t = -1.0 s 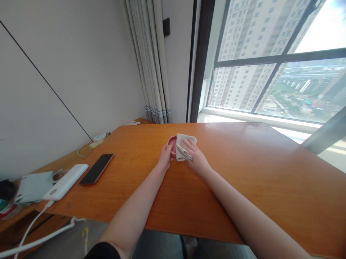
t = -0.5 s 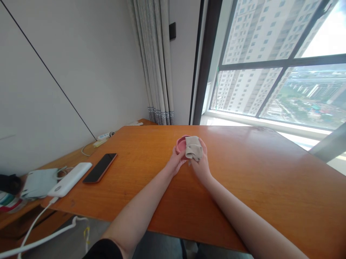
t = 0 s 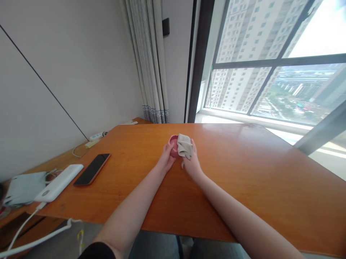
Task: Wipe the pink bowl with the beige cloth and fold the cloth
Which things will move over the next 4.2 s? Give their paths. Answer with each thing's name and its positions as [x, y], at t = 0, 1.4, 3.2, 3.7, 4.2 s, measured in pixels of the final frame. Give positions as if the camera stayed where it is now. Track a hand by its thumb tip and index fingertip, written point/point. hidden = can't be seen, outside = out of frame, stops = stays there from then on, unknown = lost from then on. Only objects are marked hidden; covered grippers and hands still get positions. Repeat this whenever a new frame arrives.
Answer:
pink bowl: [175, 145] [179, 150] [187, 157] [185, 153] [186, 152]
beige cloth: [185, 146] [189, 147] [199, 140] [199, 140] [201, 142]
left hand: [175, 143]/[176, 141] [178, 145]/[176, 142] [183, 147]/[184, 146] [179, 144]/[183, 143] [179, 145]/[184, 146]
right hand: [184, 154]/[182, 142] [187, 149]/[186, 143] [194, 142]/[191, 142] stops

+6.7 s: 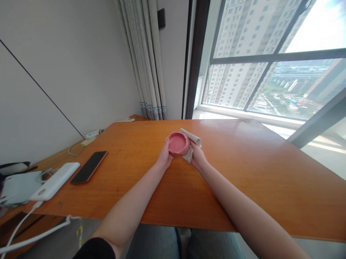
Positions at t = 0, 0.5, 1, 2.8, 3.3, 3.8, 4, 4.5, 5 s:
pink bowl: [178, 144] [185, 152] [183, 148] [174, 141] [185, 145] [223, 141] [239, 139] stops
beige cloth: [191, 142] [195, 140] [195, 141] [185, 152] [182, 162] stops
left hand: [169, 137]/[173, 136] [178, 143]/[179, 143] [178, 143]/[178, 142] [168, 139]/[171, 137] [171, 139]/[179, 141] [190, 161]/[191, 157] [191, 170]/[193, 154] [191, 169]/[194, 159] [188, 170]/[197, 162]

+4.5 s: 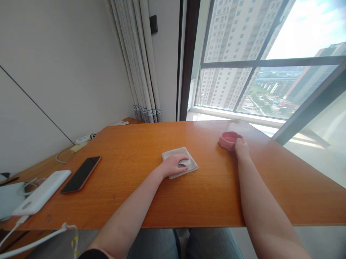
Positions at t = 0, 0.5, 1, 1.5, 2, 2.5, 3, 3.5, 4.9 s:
beige cloth: [180, 162] [180, 162] [181, 161] [178, 158] [181, 148] [176, 152] [181, 153] [180, 153] [174, 149]
left hand: [188, 169]/[190, 160] [185, 171]/[194, 162] [191, 172]/[191, 161] [166, 144]/[167, 144] [154, 145]/[153, 144] [161, 149]/[159, 146] [175, 156]/[172, 148] [167, 152]/[165, 145] [155, 148]/[150, 141]
right hand: [238, 139]/[237, 142] [239, 135]/[246, 134] [191, 152]/[190, 153] [187, 155]/[190, 157] [200, 145]/[203, 141] [183, 151]/[185, 153] [182, 153]/[186, 146] [190, 149]/[195, 143] [185, 152]/[187, 145]

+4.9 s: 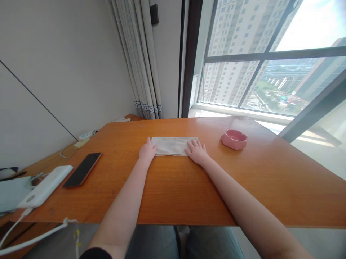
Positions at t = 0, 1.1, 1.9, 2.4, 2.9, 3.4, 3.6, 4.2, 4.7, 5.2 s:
beige cloth: [174, 146] [168, 147] [172, 149] [187, 153] [255, 166] [261, 167] stops
left hand: [155, 145]/[150, 138] [180, 152]/[183, 150] [168, 147]/[164, 141] [170, 146]/[170, 138] [173, 152]/[172, 146] [176, 152]/[178, 147] [177, 153]/[180, 146] [171, 149]/[174, 147] [175, 146]/[173, 149] [174, 147]/[173, 150]
right hand: [185, 149]/[188, 142] [179, 153]/[184, 145] [189, 145]/[184, 138] [176, 155]/[175, 147] [243, 167]/[235, 160] [219, 159]/[216, 158] [180, 155]/[177, 152] [171, 149]/[169, 151] [174, 148]/[173, 148] [174, 149]/[172, 148]

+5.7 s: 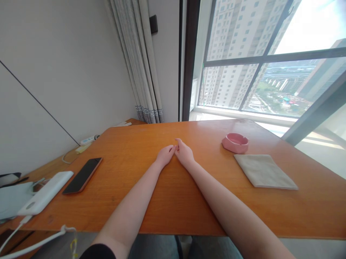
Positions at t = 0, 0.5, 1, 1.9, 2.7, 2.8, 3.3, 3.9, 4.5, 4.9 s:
pink bowl: [235, 143] [235, 139] [200, 135] [124, 141] [123, 146] stops
beige cloth: [265, 171] [265, 171] [265, 171] [265, 171] [265, 171] [265, 171] [265, 171] [164, 146] [132, 173] [115, 173]
left hand: [175, 147]/[175, 152] [174, 148]/[174, 151] [183, 154]/[180, 138] [134, 146]/[127, 143] [132, 150]/[123, 145] [132, 150]/[123, 145] [141, 144]/[136, 137] [176, 162]/[174, 151] [115, 177]/[124, 176] [117, 169]/[114, 160]
right hand: [177, 146]/[176, 141] [228, 141]/[231, 141] [196, 142]/[201, 146] [186, 147]/[183, 149] [187, 146]/[186, 151] [190, 144]/[188, 149] [220, 153]/[225, 149] [187, 155]/[186, 151] stops

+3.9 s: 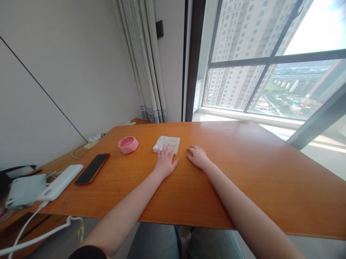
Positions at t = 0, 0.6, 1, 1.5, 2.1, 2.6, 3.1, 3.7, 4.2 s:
beige cloth: [167, 145] [136, 168] [121, 168] [115, 171] [111, 170] stops
left hand: [178, 160]/[175, 150] [121, 172]/[128, 172] [122, 164]/[119, 156] [117, 170]/[120, 167] [182, 146]/[183, 140] [183, 150]/[182, 150] [183, 150]/[182, 151] [156, 138]/[154, 133] [137, 145]/[135, 145]
right hand: [189, 154]/[188, 151] [189, 155]/[187, 150] [189, 155]/[187, 151] [188, 155]/[187, 150] [187, 154]/[187, 150] [184, 158]/[180, 147] [184, 158]/[181, 147] [183, 157]/[183, 149] [183, 156]/[183, 150]

